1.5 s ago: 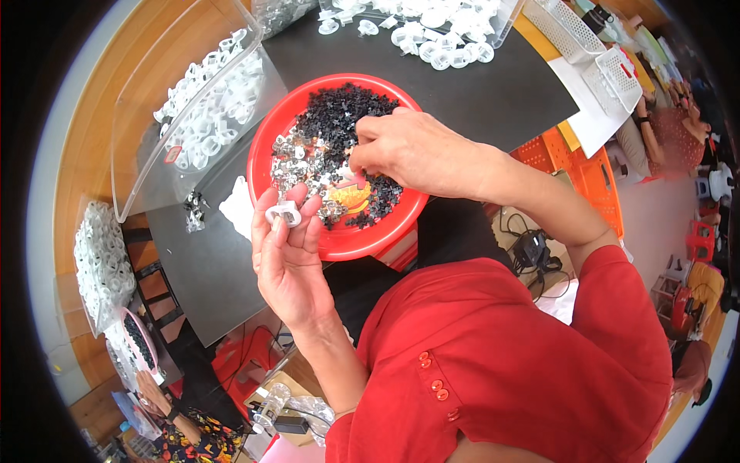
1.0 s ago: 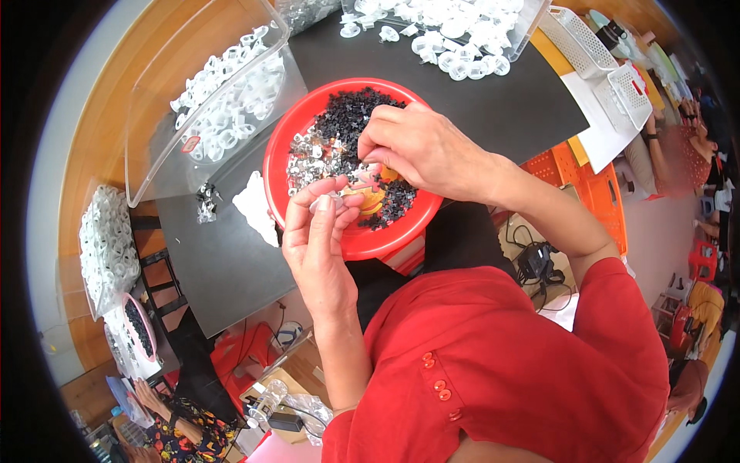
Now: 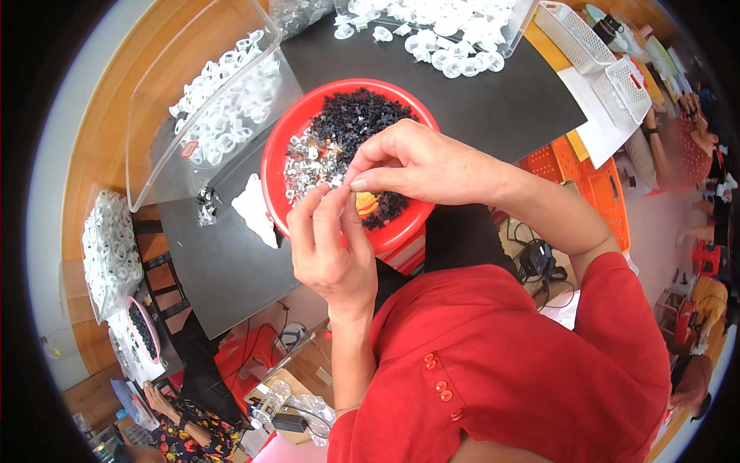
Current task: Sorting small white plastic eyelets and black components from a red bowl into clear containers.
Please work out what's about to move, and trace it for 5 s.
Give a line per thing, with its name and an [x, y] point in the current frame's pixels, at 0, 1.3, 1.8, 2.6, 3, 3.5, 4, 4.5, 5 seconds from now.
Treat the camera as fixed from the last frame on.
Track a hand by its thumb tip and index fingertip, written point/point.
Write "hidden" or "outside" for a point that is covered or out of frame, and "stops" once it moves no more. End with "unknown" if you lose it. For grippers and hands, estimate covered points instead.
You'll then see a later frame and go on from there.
white plastic eyelet: hidden [337, 191] [330, 186] [324, 184] [169, 88] hidden hidden hidden hidden
white plastic eyelet: [383, 35] [383, 35] [383, 35] [383, 35] [383, 35] [379, 41] [337, 172] [327, 186] [276, 205]
left hand: [344, 199]/[341, 189] [320, 201]/[327, 168] [319, 197]/[320, 167] [310, 192]/[317, 163] [133, 119]/[170, 90] [277, 179]/[290, 156] [328, 181]/[320, 154] [315, 200]/[321, 173] [255, 216]/[271, 190]
right hand: [360, 184]/[356, 184] [357, 196]/[361, 184] [349, 199]/[350, 188] [339, 186]/[339, 175] [363, 78]/[363, 65] [387, 52]/[378, 40] [345, 182]/[291, 158] [339, 205]/[304, 156] [349, 149]/[352, 140]

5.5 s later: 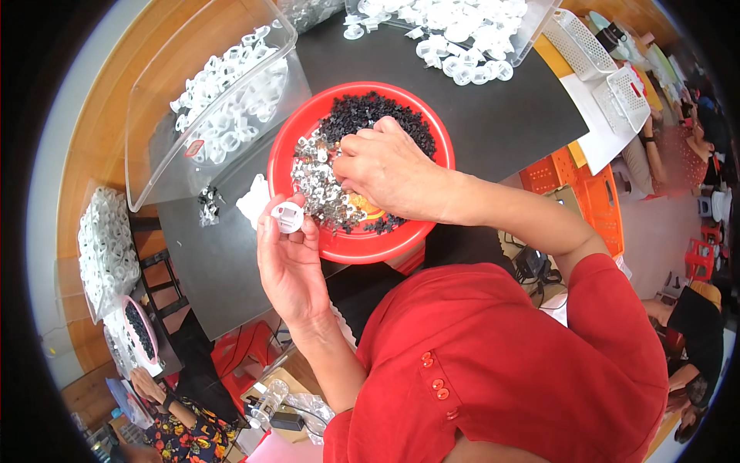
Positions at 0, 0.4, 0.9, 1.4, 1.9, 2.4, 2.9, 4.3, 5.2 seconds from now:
white plastic eyelet: [287, 216] [300, 222] [340, 217] [340, 226] [341, 222] [340, 199] [341, 198] [296, 206] [350, 210]
small metal clip: hidden hidden [333, 187] [333, 190] [327, 192] [349, 200] [343, 197] hidden hidden
left hand: [264, 221]/[279, 193] [276, 216]/[288, 200] [324, 199]/[331, 191] [323, 202]/[333, 204] [324, 202]/[336, 202] [316, 195]/[331, 165] [314, 200]/[334, 166] [291, 215]/[279, 182] [328, 198]/[339, 183]
right hand: [349, 182]/[349, 177] [350, 177]/[353, 174] [335, 186]/[330, 184] [341, 190]/[336, 186] [340, 192]/[340, 196] [363, 203]/[366, 196] [375, 204]/[365, 198] [369, 176]/[374, 168] [356, 204]/[354, 186]

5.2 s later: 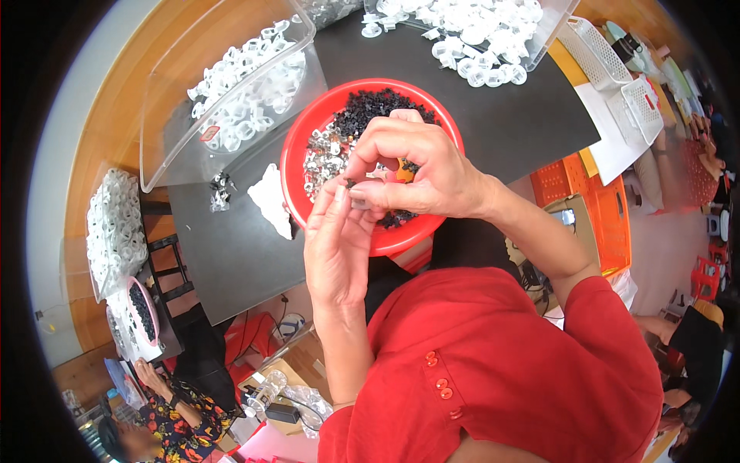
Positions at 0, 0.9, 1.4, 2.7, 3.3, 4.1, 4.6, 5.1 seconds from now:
white plastic eyelet: [360, 201] [352, 185] [350, 182] hidden hidden hidden hidden hidden
white plastic eyelet: hidden hidden hidden hidden [368, 35] [351, 194] [347, 195] [319, 202]
left hand: [339, 188]/[350, 175] [330, 184]/[344, 160] [335, 191]/[341, 166] [146, 94]/[240, 63] [312, 179]/[332, 154] [319, 204]/[335, 178] [326, 206]/[335, 179] [289, 212]/[303, 181]
right hand: [366, 196]/[365, 178] [374, 185]/[376, 175] [369, 194]/[369, 186] [399, 31]/[396, 28] [379, 38]/[379, 31] [374, 200]/[350, 167] [359, 213]/[349, 180] [355, 195]/[358, 162]

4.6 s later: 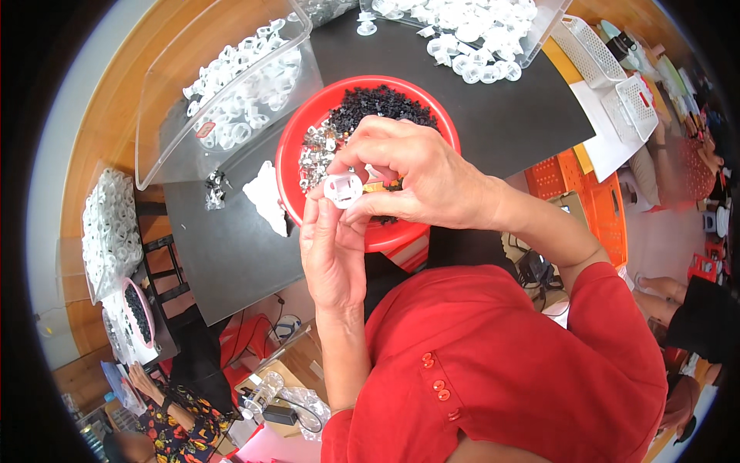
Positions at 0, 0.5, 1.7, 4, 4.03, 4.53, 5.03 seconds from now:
white plastic eyelet: [343, 190] [315, 198] [352, 212] [332, 186] [332, 186] [295, 193] [316, 188]
small metal clip: hidden hidden [351, 189] [338, 181] [338, 181] hidden hidden
left hand: [322, 201]/[331, 174] [285, 208]/[298, 177] [343, 194]/[346, 184] [330, 189]/[320, 160] [330, 188]/[320, 160] [291, 200]/[282, 169] [312, 196]/[306, 171]
right hand: [356, 208]/[345, 174] [352, 189]/[354, 156] [354, 176]/[350, 178] [351, 177]/[349, 178] [351, 176]/[350, 177] [361, 140]/[360, 141] [368, 168]/[366, 161]

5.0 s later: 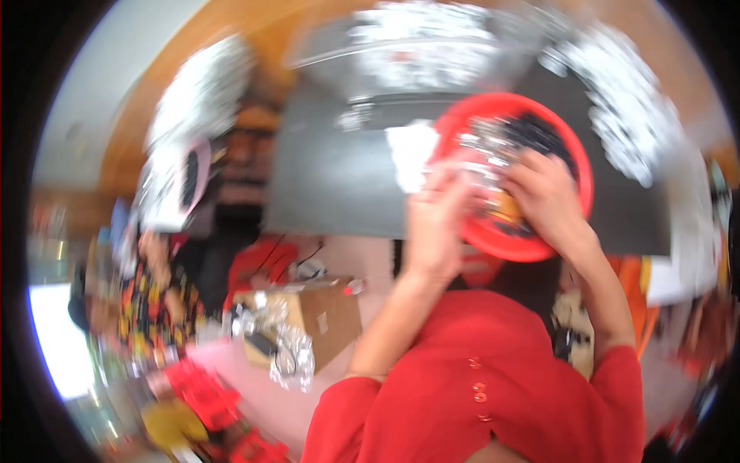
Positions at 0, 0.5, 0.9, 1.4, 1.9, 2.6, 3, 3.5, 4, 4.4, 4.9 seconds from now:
white plastic eyelet: [472, 179] [487, 229] [499, 278] [495, 310] [504, 296] [486, 274] [479, 263] [477, 260] [483, 265] [488, 270] hidden
small black component: hidden hidden hidden hidden hidden [495, 259] [489, 250] [483, 245] [502, 259] [516, 270] [516, 260]
left hand: [468, 184]/[469, 159] [501, 217]/[507, 211] [495, 262]/[504, 267] [497, 297]/[503, 295] [505, 284]/[518, 281] [476, 262]/[488, 253] [468, 250]/[481, 244] [469, 245]/[476, 244] [484, 256]/[490, 252] [507, 274]/[508, 267] [505, 271]/[510, 260]
right hand: [507, 187]/[509, 181] [526, 206]/[524, 207] [519, 253]/[518, 251] [530, 286]/[522, 287] [536, 279]/[534, 278] [511, 267]/[510, 262] [504, 256]/[503, 251] [501, 256]/[501, 246] [506, 262]/[501, 252] [520, 269]/[516, 263] [526, 264]/[527, 260]

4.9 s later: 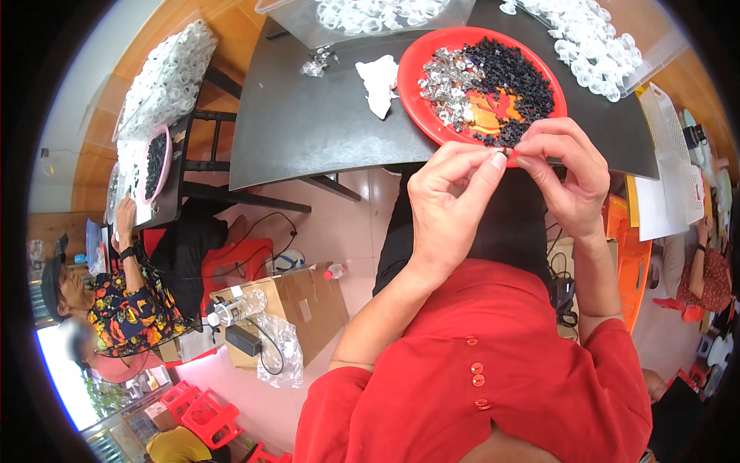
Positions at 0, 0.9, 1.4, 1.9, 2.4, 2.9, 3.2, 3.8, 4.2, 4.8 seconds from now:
white plastic eyelet: hidden hidden [482, 151] [469, 156] [467, 157] [482, 152] [483, 146] [561, 72] hidden hidden
small black component: [509, 152] [504, 150] [498, 151] [475, 164] hidden hidden hidden hidden hidden hidden
left hand: [499, 166]/[502, 156] [496, 162]/[502, 152] [469, 152]/[472, 125] [449, 158]/[456, 133] [458, 165]/[457, 141] [480, 162]/[483, 145] [484, 153]/[486, 137] [498, 169]/[509, 156] [504, 178]/[514, 167] [544, 273]/[552, 245]
right hand: [521, 157]/[521, 146] [517, 158]/[521, 149] [517, 159]/[521, 154] [491, 179]/[499, 168] [488, 177]/[489, 165] [495, 167]/[494, 154] [500, 163]/[499, 150] [555, 50]/[548, 50] outside [597, 78]/[601, 78]

